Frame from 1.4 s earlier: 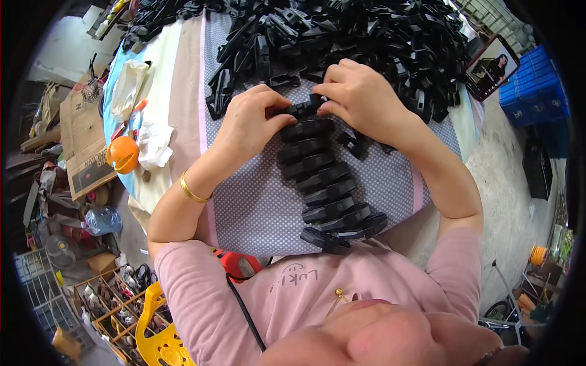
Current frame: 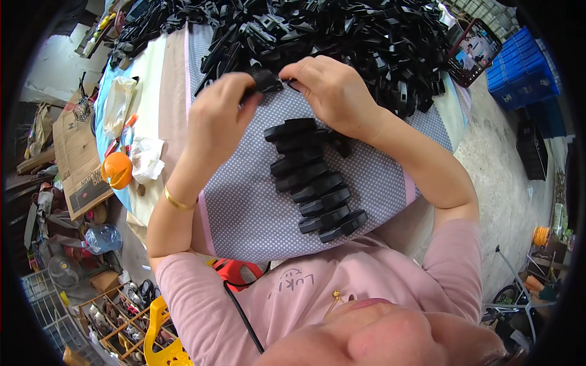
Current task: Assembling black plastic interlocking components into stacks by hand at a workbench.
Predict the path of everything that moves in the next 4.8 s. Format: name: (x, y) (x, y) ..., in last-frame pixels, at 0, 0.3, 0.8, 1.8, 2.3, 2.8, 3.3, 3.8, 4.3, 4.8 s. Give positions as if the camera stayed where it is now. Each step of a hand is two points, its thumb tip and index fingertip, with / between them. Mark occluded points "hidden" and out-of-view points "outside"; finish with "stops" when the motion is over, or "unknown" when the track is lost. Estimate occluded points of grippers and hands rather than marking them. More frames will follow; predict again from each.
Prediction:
black plastic buckle body: (258, 83) (275, 110) (271, 115) (289, 129) (298, 153) stops
black plastic buckle body: hidden hidden hidden hidden (212, 89) (275, 103) (275, 108) (281, 112) (300, 140) (300, 140)
left hand: (250, 93)/(246, 83) (277, 119)/(272, 104) (272, 123)/(268, 109) (284, 138)/(278, 126) (222, 96)/(209, 73) (271, 113)/(265, 98) (272, 118)/(264, 105) (276, 120)/(269, 108) (214, 84)/(202, 73) (218, 78)/(205, 71)
right hand: (298, 85)/(291, 79) (291, 102)/(280, 93) (298, 101)/(290, 87) (285, 106)/(268, 93) (287, 106)/(276, 95) (284, 90)/(273, 66) (310, 103)/(297, 89) (302, 110)/(290, 98) (266, 116)/(251, 96) (270, 107)/(267, 96)

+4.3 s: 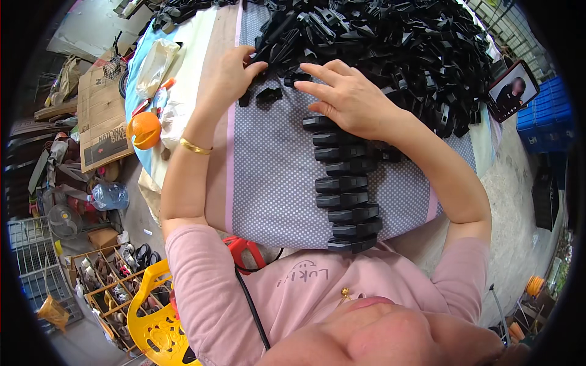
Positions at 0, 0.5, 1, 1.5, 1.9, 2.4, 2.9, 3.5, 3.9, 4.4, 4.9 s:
black plastic buckle body: hidden (253, 59) (317, 96) (321, 102) (322, 101) (333, 127) stops
black plastic buckle body: hidden hidden hidden hidden hidden (286, 68) (301, 61) (318, 100) (324, 98) (331, 110) (330, 115)
left hand: (264, 65)/(253, 51) (271, 59)/(259, 50) (308, 107)/(319, 97) (312, 113)/(310, 94) (308, 112)/(303, 99) (305, 77)/(295, 66) (296, 75)/(288, 66) (312, 109)/(307, 97) (312, 106)/(309, 94) (316, 111)/(316, 99) (288, 64)/(281, 59)
right hand: (313, 107)/(302, 84) (319, 100)/(318, 87) (342, 112)/(337, 100) (354, 99)/(351, 86) (347, 103)/(342, 86) (351, 84)/(354, 71) (362, 68)/(361, 60) (330, 94)/(326, 86) (351, 99)/(346, 85) (341, 111)/(344, 103) (353, 81)/(353, 76)

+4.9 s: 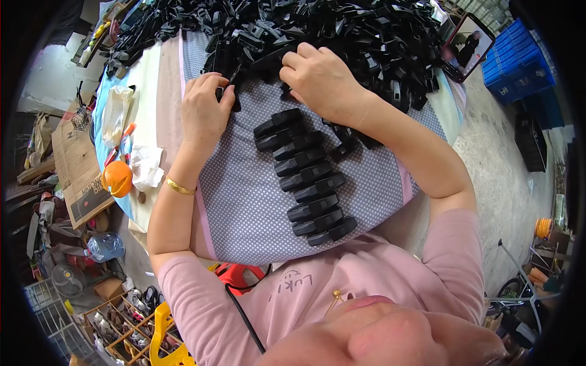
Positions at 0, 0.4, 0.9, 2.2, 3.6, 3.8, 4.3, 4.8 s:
black plastic buckle body: (224, 93) (224, 78) (267, 104) (271, 112) (270, 130) hidden hidden hidden
black plastic buckle body: hidden hidden hidden hidden (260, 122) (263, 132) (266, 133) (247, 103)
small black plastic clip: hidden hidden hidden hidden hidden (278, 114) (275, 103) (280, 83)
left hand: (230, 85)/(224, 82) (223, 86)/(217, 85) (253, 114)/(262, 91) (260, 121)/(257, 108) (241, 119)/(255, 106) (244, 121)/(267, 105) (254, 132)/(259, 115) (237, 112)/(227, 106)
right hand: (296, 84)/(294, 79) (282, 99)/(277, 91) (278, 77)/(276, 68) (290, 109)/(285, 96) (280, 115)/(278, 106) (283, 122)/(285, 115) (282, 109)/(273, 94) (281, 93)/(274, 78)

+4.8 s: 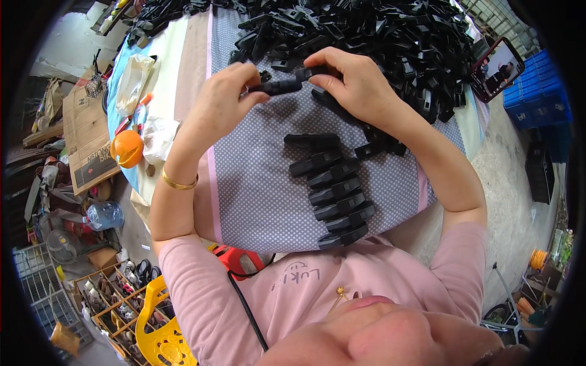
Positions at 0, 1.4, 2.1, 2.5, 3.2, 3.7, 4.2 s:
black plastic buckle body: (276, 88) (309, 112) (308, 128) stops
black plastic buckle body: hidden hidden (287, 82) (294, 102) (287, 94) (295, 98) (301, 100)
small black plastic clip: (313, 72) (319, 111) hidden hidden hidden hidden hidden
left hand: (263, 96)/(254, 87) (283, 106)/(285, 94) (288, 93)/(283, 69) (292, 109)/(303, 88) (286, 101)/(280, 88) (286, 106)/(282, 92) (289, 108)/(291, 93)
right hand: (313, 83)/(307, 67) (317, 96)/(322, 87) (325, 72)/(325, 62) (337, 99)/(343, 88) (322, 107)/(310, 91) (329, 96)/(325, 82) (320, 102)/(316, 89)

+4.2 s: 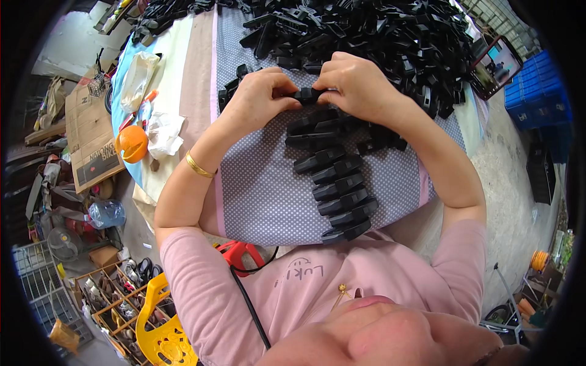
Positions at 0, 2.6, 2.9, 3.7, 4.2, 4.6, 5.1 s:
pile of black plastic parts: (361, 41) (361, 41) (361, 41) (361, 41) (348, 46) (342, 54) (337, 71)
left hand: (292, 103)/(293, 89) (407, 255)/(418, 248) outside outside outside outside (263, 2)/(280, 6)

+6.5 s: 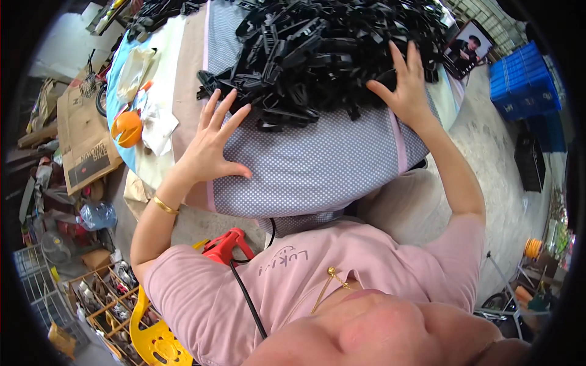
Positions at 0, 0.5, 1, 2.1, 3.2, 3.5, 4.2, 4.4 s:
pile of black plastic parts: (325, 62) (335, 53) (329, 44) (316, 86) stops
black plastic buckle body: hidden hidden hidden (332, 96) (353, 126) stops
small black plastic clip: hidden hidden hidden (378, 128) (393, 111) (397, 106) (384, 118) (377, 121)
left hand: (254, 178)/(251, 105) (357, 128)/(367, 99) (395, 70)/(398, 53) (323, 109)/(326, 98) (354, 114)/(365, 92) (349, 116)/(363, 99) (359, 137)/(357, 105) (355, 133)/(355, 108)
right hand: (371, 82)/(393, 43) (349, 22)/(366, 8) (394, 25)/(398, 14) (380, 134)/(378, 119) (389, 110)/(390, 99) (390, 119)/(391, 105) (381, 130)/(384, 112) (379, 130)/(380, 112)

